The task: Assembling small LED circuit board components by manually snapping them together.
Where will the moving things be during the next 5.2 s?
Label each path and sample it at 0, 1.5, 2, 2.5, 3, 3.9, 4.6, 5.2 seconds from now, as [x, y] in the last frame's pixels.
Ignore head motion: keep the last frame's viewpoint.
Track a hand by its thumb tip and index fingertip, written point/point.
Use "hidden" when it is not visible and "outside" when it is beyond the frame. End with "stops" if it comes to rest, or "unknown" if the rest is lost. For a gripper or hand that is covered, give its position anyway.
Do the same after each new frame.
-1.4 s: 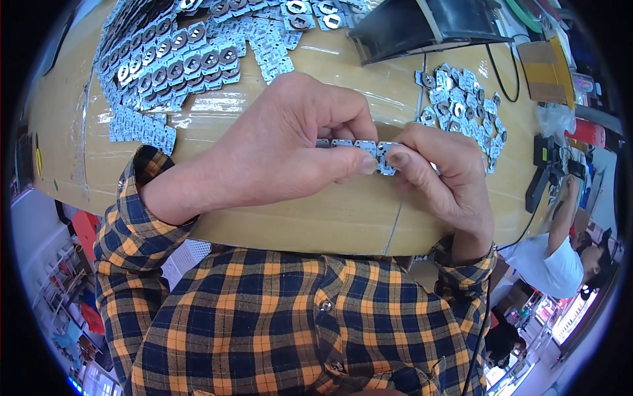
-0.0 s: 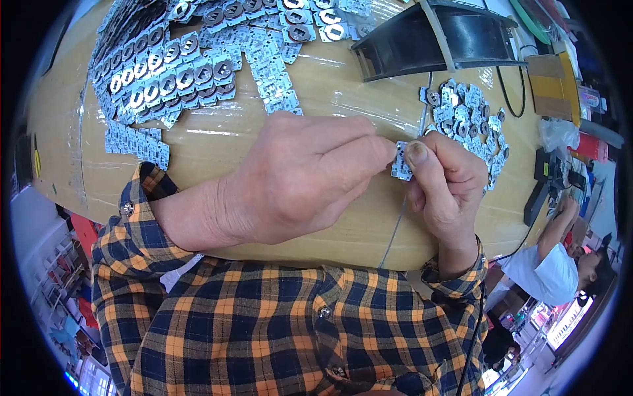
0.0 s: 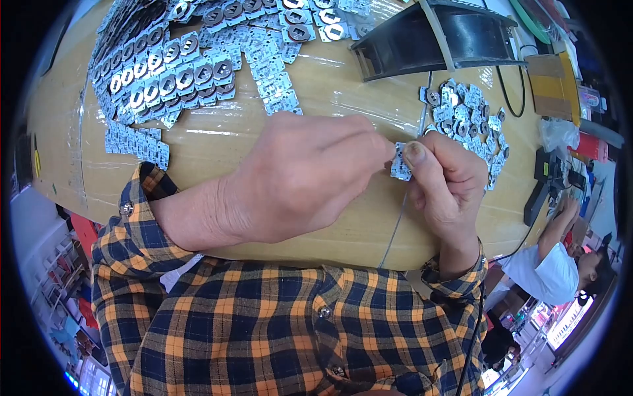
strip of small LED circuit boards: hidden [364, 151] [371, 155] [363, 148] [364, 157] [362, 156] [360, 160] [376, 145]
small LED circuit board: [403, 161] [409, 123] stops
small LED circuit board: hidden [402, 160] [410, 158] [419, 158] [413, 161] [372, 200] stops
small LED circuit board: hidden hidden hidden hidden hidden hidden [410, 166] [399, 151]
left hand: [357, 163]/[388, 144] [364, 157]/[390, 134] [372, 162]/[385, 148] [365, 152]/[390, 135] [360, 156]/[380, 145] [379, 162]/[389, 146] [383, 164]/[385, 157] [360, 149]/[383, 131]
right hand: [417, 142]/[412, 172] [417, 148]/[411, 175] [425, 139]/[414, 168] [433, 139]/[429, 175] [425, 139]/[427, 172] [409, 161]/[404, 174] [427, 145]/[413, 181] [413, 140]/[404, 170]

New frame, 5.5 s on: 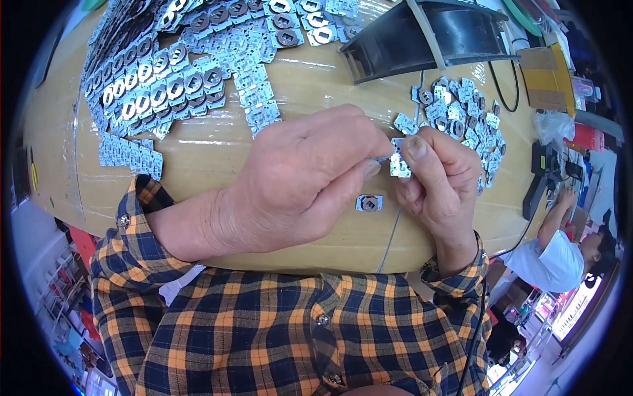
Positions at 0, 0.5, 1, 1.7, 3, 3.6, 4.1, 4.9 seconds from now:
strip of small LED circuit boards: [380, 158] [360, 141] [356, 145] [367, 171] [374, 166] [386, 163] [381, 151] [381, 171]
small LED circuit board: [401, 157] [411, 144] [414, 147] hidden hidden hidden hidden hidden
small LED circuit board: hidden hidden hidden [407, 177] [418, 144] hidden hidden hidden
left hand: [360, 157]/[383, 144] [364, 151]/[378, 129] [349, 150]/[364, 134] [377, 166]/[388, 155] [366, 180]/[386, 160] [377, 168]/[385, 145] [369, 160]/[383, 140] [364, 176]/[380, 161]
right hand: [409, 142]/[405, 177] [423, 133]/[432, 157] [432, 135]/[436, 161] [415, 160]/[402, 191] [428, 135]/[422, 165] [414, 159]/[403, 183] [419, 143]/[406, 179] [416, 145]/[411, 175]

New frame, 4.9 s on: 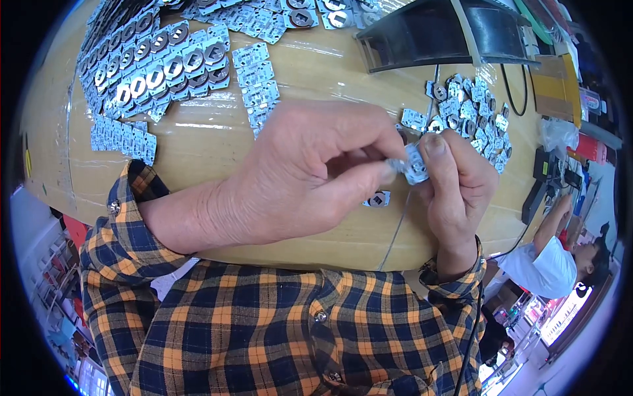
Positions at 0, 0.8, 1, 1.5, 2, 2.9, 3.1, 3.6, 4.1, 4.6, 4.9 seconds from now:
strip of small LED circuit boards: [397, 164] [412, 180] [411, 179] [415, 163] hidden hidden hidden hidden hidden hidden hidden
strip of small LED circuit boards: [258, 89] [258, 89] [258, 89] [258, 89] [285, 106] [345, 148] [353, 176] [354, 170] [374, 177] [393, 155] [398, 149]
left hand: [379, 169]/[397, 154] [400, 174]/[408, 164] [399, 170]/[406, 163] [393, 185]/[398, 154] [308, 101]/[326, 76] [320, 132]/[341, 118] [336, 156]/[369, 134] [351, 177]/[363, 159] [393, 176]/[389, 165] [375, 161]/[407, 134] [362, 152]/[400, 129]
right hand: [433, 140]/[423, 170] [434, 156]/[412, 194] [436, 158]/[411, 195] [439, 144]/[422, 182] [427, 156]/[431, 168] [439, 159]/[416, 168] [439, 174]/[413, 183] [392, 177]/[393, 188] [428, 152]/[404, 187] [437, 137]/[421, 169] [433, 138]/[415, 164]

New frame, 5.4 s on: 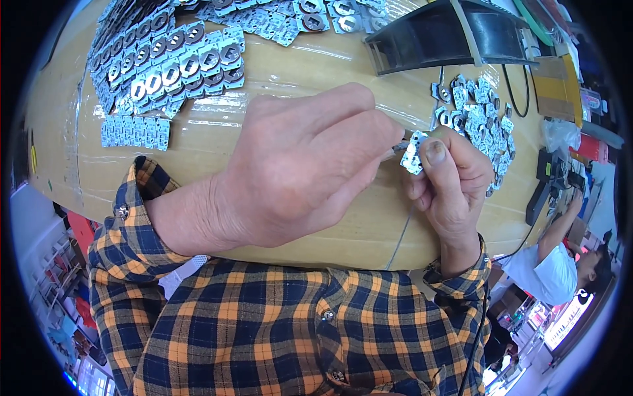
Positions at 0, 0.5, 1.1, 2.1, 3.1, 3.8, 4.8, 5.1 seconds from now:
strip of small LED circuit boards: [400, 146] [395, 151] [368, 168] [394, 151] [362, 151] [381, 145] [397, 137] [402, 134]
small LED circuit board: hidden hidden hidden [415, 157] [394, 213] stops
left hand: [360, 146]/[394, 125] [369, 155]/[394, 139] [379, 170]/[400, 146] [377, 154]/[407, 126] [388, 165]/[401, 140] [396, 167]/[391, 155] [362, 160]/[407, 134] [365, 144]/[395, 124]
right hand: [430, 142]/[415, 170] [440, 137]/[427, 165] [404, 173]/[404, 181] [433, 140]/[418, 170] [408, 158]/[405, 174] [447, 139]/[426, 173] [439, 149]/[419, 181] [429, 147]/[410, 164]

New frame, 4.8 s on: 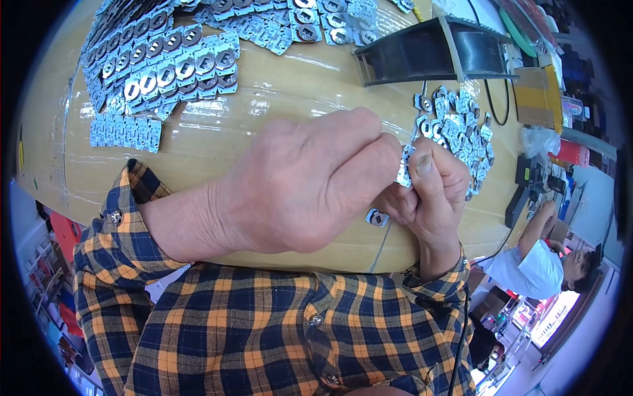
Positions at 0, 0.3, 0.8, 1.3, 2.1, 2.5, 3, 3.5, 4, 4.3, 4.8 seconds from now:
strip of small LED circuit boards: [382, 146] [386, 144] [376, 144] [377, 143] [343, 111] [361, 144] [369, 150] [369, 146] [361, 131] [367, 143] [379, 126]
small LED circuit board: [405, 166] [399, 155] [388, 153] [390, 148] hidden hidden hidden hidden hidden hidden hidden
small LED circuit board: hidden hidden hidden hidden hidden hidden hidden [400, 155] [373, 178] [395, 154] [403, 144]
left hand: [350, 166]/[394, 143] [353, 152]/[382, 133] [346, 145]/[375, 129] [354, 142]/[377, 128] [350, 118]/[356, 96] [367, 155]/[370, 137] [366, 154]/[369, 140] [373, 155]/[382, 134] [350, 138]/[369, 120] [360, 149]/[382, 132] [377, 141]/[391, 122]
right hand: [423, 157]/[403, 187] [414, 154]/[395, 171] [403, 144]/[391, 173] [406, 136]/[395, 172] [384, 147]/[392, 145] [397, 157]/[383, 172] [399, 156]/[391, 165] [417, 139]/[398, 174] [389, 161]/[380, 195] [415, 140]/[399, 173] [419, 133]/[402, 166]

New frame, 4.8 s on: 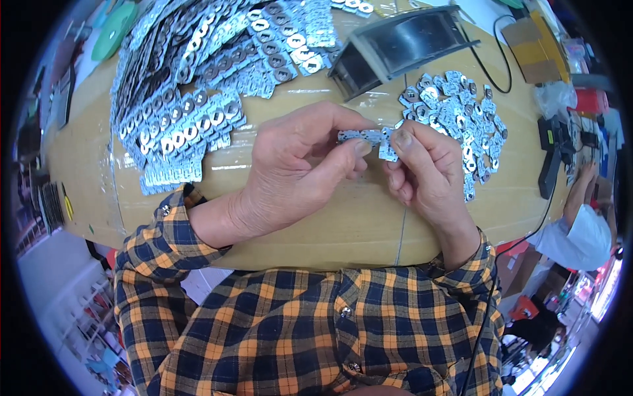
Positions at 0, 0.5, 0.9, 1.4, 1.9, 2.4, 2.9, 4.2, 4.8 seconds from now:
strip of small LED circuit boards: [359, 136] [362, 134] [363, 135] [364, 134] [363, 135] [355, 125] [374, 153] [369, 143] [372, 149]
left hand: [359, 149]/[370, 128] [359, 143]/[366, 120] [359, 140]/[367, 121] [353, 141]/[365, 124] [360, 144]/[369, 125] [351, 132]/[358, 118] [370, 160]/[381, 148] [362, 150]/[366, 132] [364, 148]/[366, 134]
right hand: [400, 130]/[395, 164] [404, 124]/[400, 161] [402, 128]/[399, 163] [403, 125]/[402, 159] [404, 129]/[398, 162] [399, 119]/[400, 156] [414, 120]/[417, 151] [399, 138]/[394, 168] [405, 134]/[403, 167]

